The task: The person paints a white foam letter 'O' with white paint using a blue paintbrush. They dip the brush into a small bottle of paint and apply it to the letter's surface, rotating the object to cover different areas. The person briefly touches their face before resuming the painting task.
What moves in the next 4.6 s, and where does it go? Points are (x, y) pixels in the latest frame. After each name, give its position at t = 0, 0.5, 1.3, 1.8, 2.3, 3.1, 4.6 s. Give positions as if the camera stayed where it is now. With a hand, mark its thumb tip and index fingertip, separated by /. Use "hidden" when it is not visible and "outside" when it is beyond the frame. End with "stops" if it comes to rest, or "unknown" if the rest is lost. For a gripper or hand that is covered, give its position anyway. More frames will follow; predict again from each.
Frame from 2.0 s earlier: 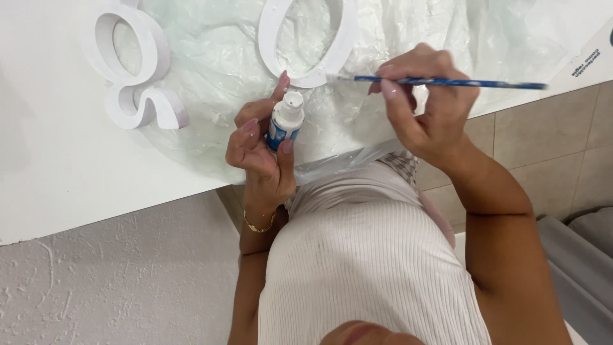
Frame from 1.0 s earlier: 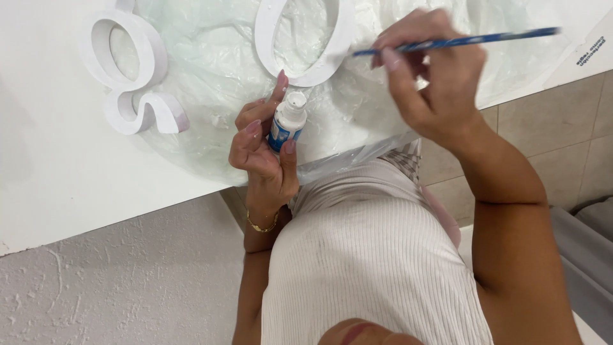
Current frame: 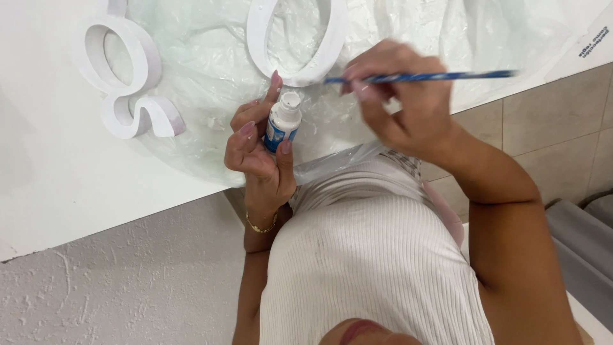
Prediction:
blue paintbrush: (407, 78) (469, 27) (409, 85) (377, 116) (359, 124) (359, 129) (392, 48)
small white paint bottle with blue label: (283, 123) (284, 124) (284, 130) (244, 168) (248, 164) (248, 164) (238, 186)
left hand: (280, 136)/(256, 129) (281, 135)/(259, 129) (278, 141)/(252, 133) (249, 176)/(209, 173) (252, 175)/(217, 167) (255, 174)/(222, 170) (250, 185)/(216, 184)
right hand: (363, 74)/(354, 71) (402, 34)/(394, 34) unknown

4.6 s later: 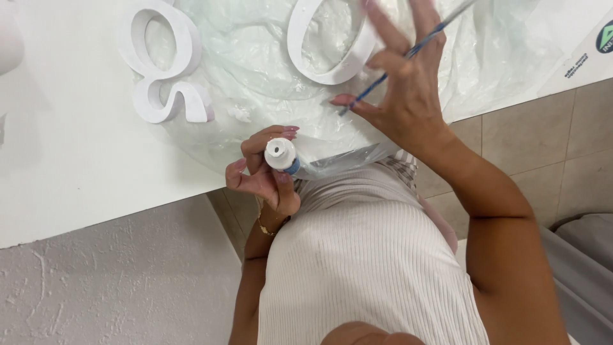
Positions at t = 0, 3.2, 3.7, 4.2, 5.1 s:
blue paintbrush: (418, 48) outside (590, 89) (573, 109) (465, 127)
small white paint bottle with blue label: (283, 156) (352, 3) (338, 31) stops
white foam letter O: (333, 31) outside stops
white foam letter with pink edges: hidden hidden hidden (214, 18) (331, 137)
left hand: (278, 168)/(248, 162) (349, 20)/outside unknown
right hand: (326, 93)/(371, 63) outside (594, 110)/(574, 59) (576, 105)/(547, 89) (466, 125)/(433, 123)

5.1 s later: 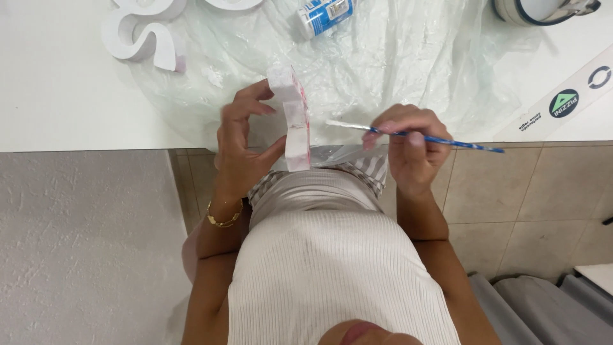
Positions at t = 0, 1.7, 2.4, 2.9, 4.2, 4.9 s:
blue paintbrush: (415, 136) hidden (394, 109) (385, 102) (389, 170) (387, 165)
white foam letter with pink edges: (293, 117) (308, 120) (309, 124) (308, 126) (316, 127) (318, 126)
left hand: (294, 131)/(271, 108) (322, 138)/(305, 80) (316, 137)/(286, 83) (316, 140)/(286, 83) (320, 127)/(292, 84) (322, 126)/(293, 83)
right hand: (416, 133)/(389, 127) (612, 34)/(587, 67) (391, 103)/(379, 106) (393, 93)/(384, 103) (378, 158)/(366, 154) (372, 151)/(355, 147)

